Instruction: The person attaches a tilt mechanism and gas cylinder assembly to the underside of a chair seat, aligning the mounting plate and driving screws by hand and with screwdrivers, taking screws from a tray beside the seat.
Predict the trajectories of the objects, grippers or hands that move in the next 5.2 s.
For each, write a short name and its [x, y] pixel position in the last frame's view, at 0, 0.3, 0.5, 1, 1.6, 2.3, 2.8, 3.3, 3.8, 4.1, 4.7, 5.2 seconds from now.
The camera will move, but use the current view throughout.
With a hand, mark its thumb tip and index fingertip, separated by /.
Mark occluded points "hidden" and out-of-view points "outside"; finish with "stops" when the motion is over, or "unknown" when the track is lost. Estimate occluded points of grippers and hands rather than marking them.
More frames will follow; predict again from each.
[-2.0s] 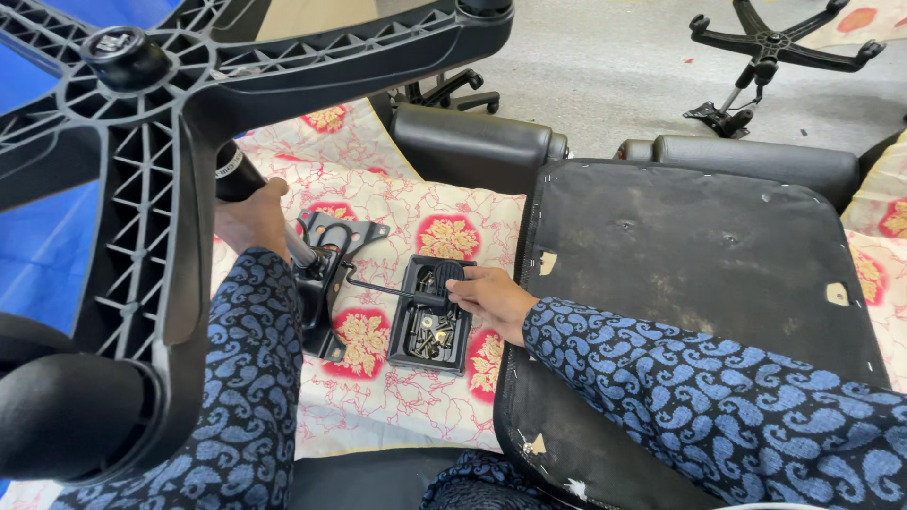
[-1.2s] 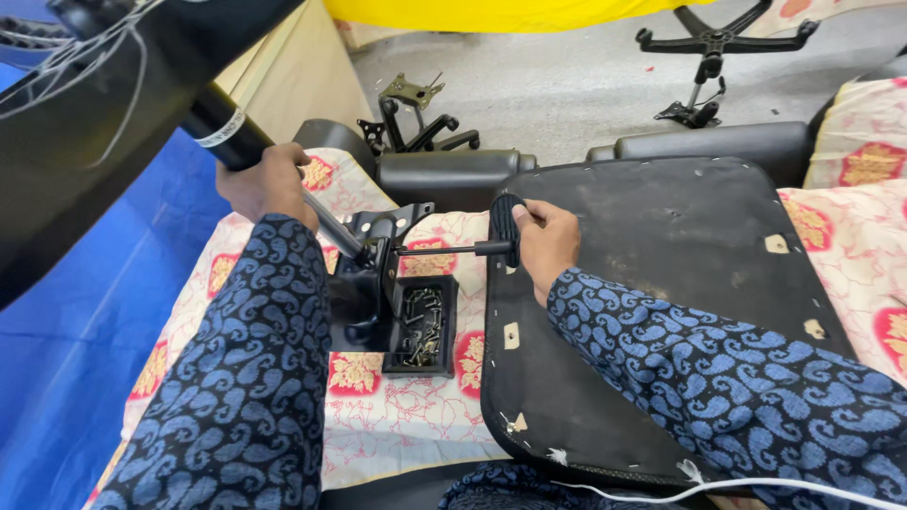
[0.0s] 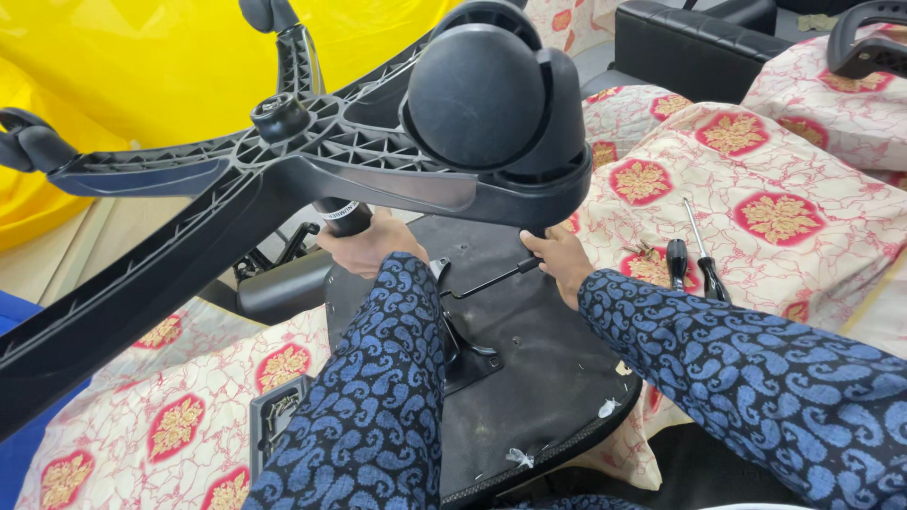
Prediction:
chair base with gas cylinder and tilt mechanism: [344, 217] [350, 200] [370, 199] [384, 213] [393, 205] [397, 198] [394, 204] [398, 206] [398, 208] [400, 210] [393, 209] [374, 222]
left hand: [380, 206]/[341, 224] [391, 195]/[341, 212] [415, 221]/[364, 206] [428, 307]/[434, 324] [434, 298]/[440, 307] [461, 416]/[418, 371] [461, 425]/[420, 387] [444, 414]/[417, 387] [438, 408]/[418, 388] [436, 407]/[418, 388] [431, 408]/[414, 389] [345, 422]/[336, 417]
right hand: [526, 236]/[532, 227] [493, 270]/[503, 246] [448, 313]/[456, 289] [420, 363]/[443, 311] [434, 349]/[458, 304] [517, 377]/[509, 311] [536, 355]/[533, 326] [537, 358]/[532, 334] [537, 357]/[531, 334] [535, 358]/[530, 334] [531, 360]/[528, 335] [430, 394]/[428, 386]

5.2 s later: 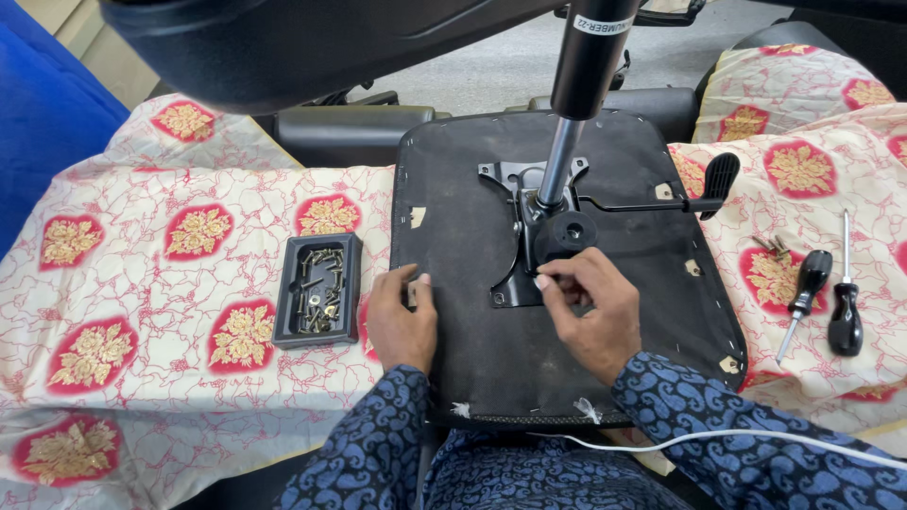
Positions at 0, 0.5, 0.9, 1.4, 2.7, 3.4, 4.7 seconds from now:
screwdriver with black ribbed grip: [804, 299] [804, 299] [804, 299] [804, 299] [806, 287] [750, 264] [537, 218]
small brass-coloured screw: hidden hidden hidden [534, 291] [508, 281] stops
left hand: [424, 279]/[414, 271] [321, 290]/[320, 279] [354, 239]/[354, 219] [522, 284]/[529, 284] [512, 288]/[504, 284] stops
right hand: [542, 282]/[543, 273] [477, 307]/[474, 302] [533, 302]/[530, 294] [544, 297]/[544, 280] [814, 290]/[833, 287] [764, 262]/[770, 247] [530, 221]/[552, 145]

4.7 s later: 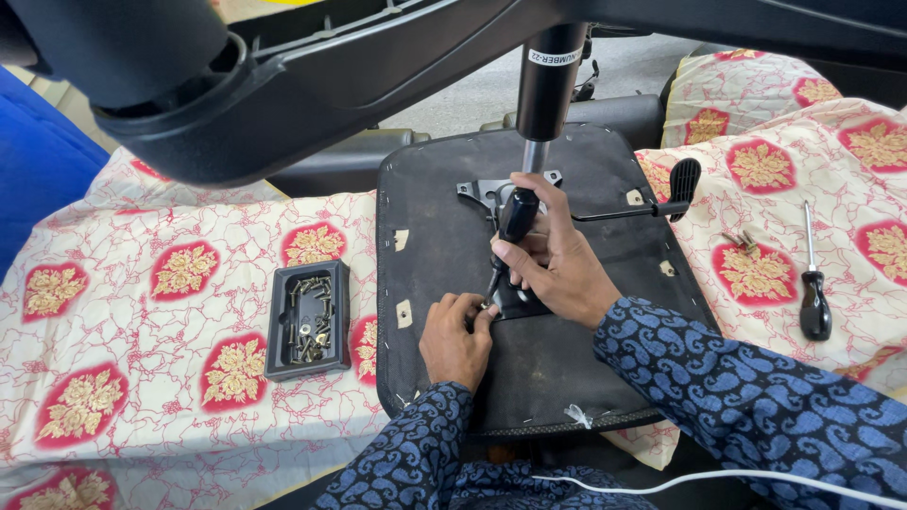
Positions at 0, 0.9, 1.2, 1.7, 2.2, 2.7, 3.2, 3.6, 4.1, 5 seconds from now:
screwdriver with black ribbed grip: [507, 244] [488, 254] [483, 254] [486, 256] [489, 255] [494, 252] [485, 254] [485, 248] [491, 255] [484, 263]
left hand: [492, 309]/[481, 307] [492, 306]/[480, 305] [497, 310]/[480, 303] [499, 317]/[481, 298] [496, 314]/[478, 300] [494, 309]/[481, 311] [488, 310]/[479, 309] [500, 315]/[481, 310] [494, 310]/[484, 308] [479, 314]/[465, 277]
right hand: [502, 246]/[518, 173] [484, 241]/[472, 205] [490, 234]/[473, 197] [501, 234]/[487, 192] [493, 245]/[483, 201] [500, 249]/[486, 203] [487, 244]/[473, 206] [492, 238]/[479, 193] [499, 246]/[484, 194] [497, 247]/[483, 201]

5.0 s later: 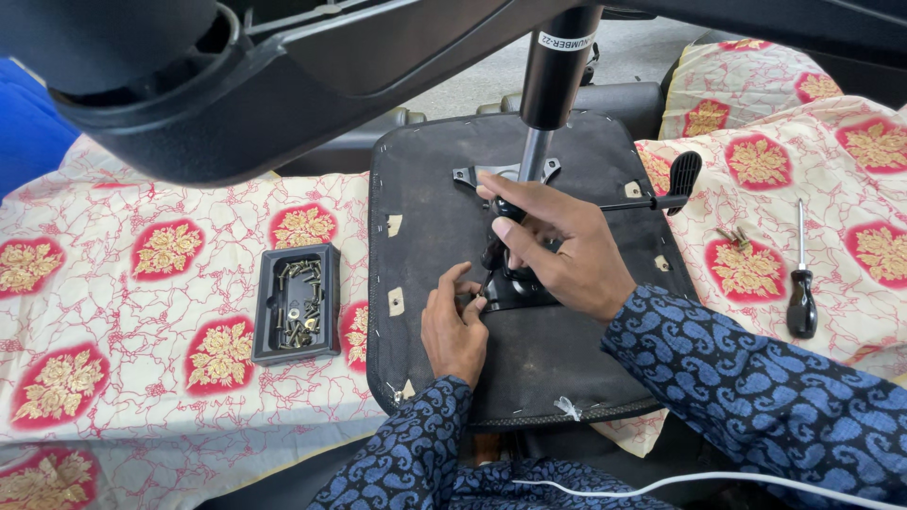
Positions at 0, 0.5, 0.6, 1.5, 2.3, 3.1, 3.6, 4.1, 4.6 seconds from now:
left hand: [477, 301]/[464, 263] [491, 303]/[459, 261] [494, 304]/[458, 261] [493, 299]/[467, 273] [491, 301]/[464, 278] [488, 298]/[476, 288] stops
right hand: [501, 234]/[488, 185] [480, 239]/[464, 203] [470, 240]/[460, 208] [497, 226]/[480, 182] [482, 232]/[476, 196] [485, 247]/[469, 207] [498, 229]/[486, 187] [490, 225]/[473, 193] [480, 238]/[469, 205]

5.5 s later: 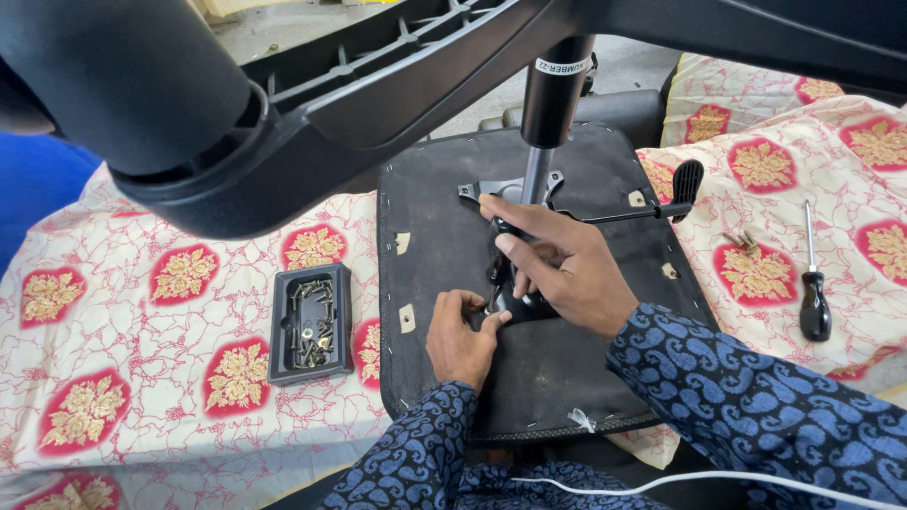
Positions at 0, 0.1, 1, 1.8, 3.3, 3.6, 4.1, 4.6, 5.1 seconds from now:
right hand: [505, 248]/[490, 205] [497, 258]/[485, 225] [500, 245]/[483, 202] [497, 232]/[483, 200] [485, 247]/[471, 216] [503, 233]/[485, 200] [503, 245]/[491, 209] stops

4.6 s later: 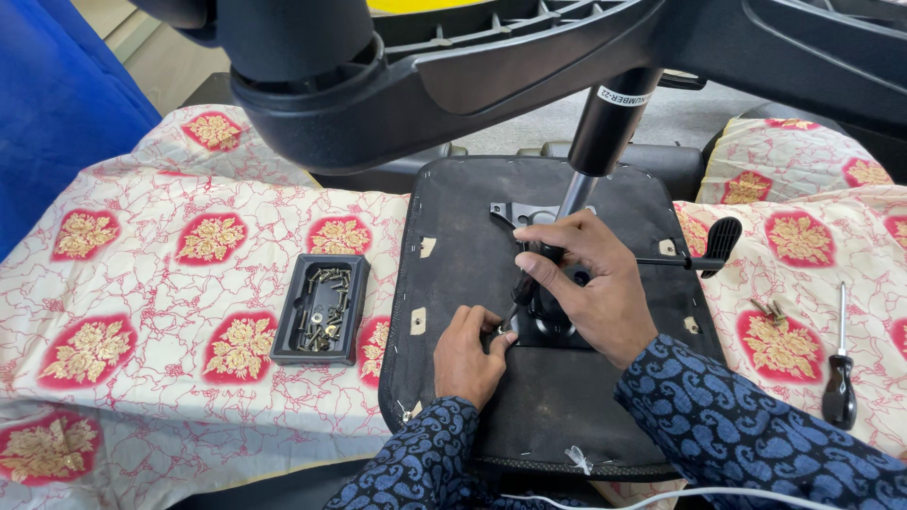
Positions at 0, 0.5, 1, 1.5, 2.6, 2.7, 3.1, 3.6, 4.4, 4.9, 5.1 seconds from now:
right hand: [525, 263]/[518, 228] [529, 269]/[523, 232] [524, 267]/[519, 231] [529, 262]/[523, 227] [524, 263]/[519, 222] [522, 263]/[520, 231] [538, 262]/[532, 217] [531, 261]/[526, 216] [527, 266]/[525, 228] stops

